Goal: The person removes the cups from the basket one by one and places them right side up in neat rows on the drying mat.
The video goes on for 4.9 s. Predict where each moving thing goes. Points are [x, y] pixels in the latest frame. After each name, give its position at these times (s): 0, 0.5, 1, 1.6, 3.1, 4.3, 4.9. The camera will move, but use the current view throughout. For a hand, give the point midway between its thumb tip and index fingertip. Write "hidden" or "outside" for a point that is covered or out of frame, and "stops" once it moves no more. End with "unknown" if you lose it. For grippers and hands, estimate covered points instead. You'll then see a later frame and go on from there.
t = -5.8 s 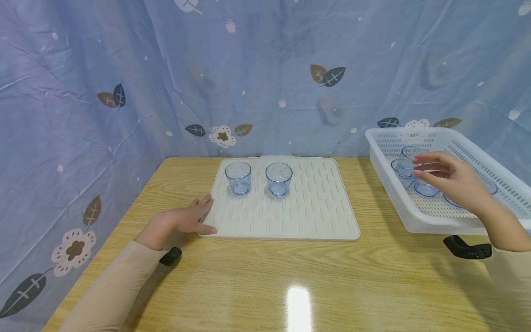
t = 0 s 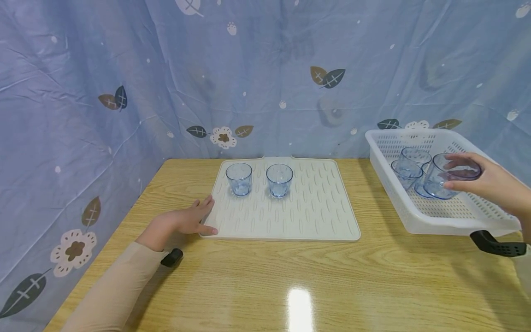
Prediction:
clear blue glass cup: [450, 176] [433, 171] [406, 169] [379, 164] [327, 166] [321, 176] [321, 178]
right hand: [443, 170] [431, 165] [405, 165] [376, 159] [324, 162] [318, 173] [318, 173]

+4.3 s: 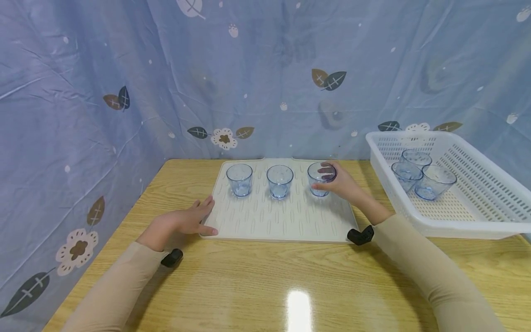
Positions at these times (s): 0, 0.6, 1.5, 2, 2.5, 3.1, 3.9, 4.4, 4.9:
right hand: [318, 175] [318, 175] [324, 173] [331, 171] [342, 168] [356, 174] [399, 172] [417, 172] [436, 165]

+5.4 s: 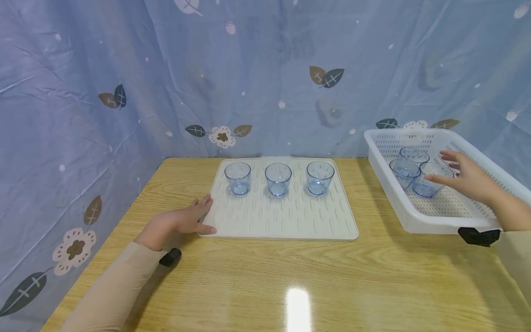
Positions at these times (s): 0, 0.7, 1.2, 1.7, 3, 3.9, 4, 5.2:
clear blue glass cup: [432, 181] [432, 181] hidden hidden [439, 176] [440, 174] [438, 173] [389, 170]

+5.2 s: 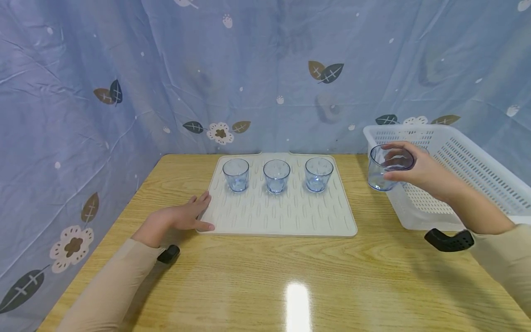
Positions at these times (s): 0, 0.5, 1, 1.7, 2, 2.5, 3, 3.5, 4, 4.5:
clear blue glass cup: [389, 168] [365, 174] [340, 180] [309, 187] [294, 190] [269, 197] [252, 203] [240, 206] [232, 205] [231, 206]
right hand: [385, 161] [361, 168] [335, 175] [304, 184] [289, 187] [264, 195] [247, 201] [234, 203] [227, 203] [226, 202]

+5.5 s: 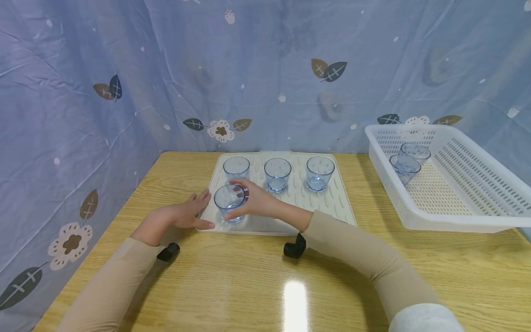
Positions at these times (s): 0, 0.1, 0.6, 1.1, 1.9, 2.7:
right hand: [229, 198] [231, 197] [248, 189] [273, 172] [328, 142] [399, 111]

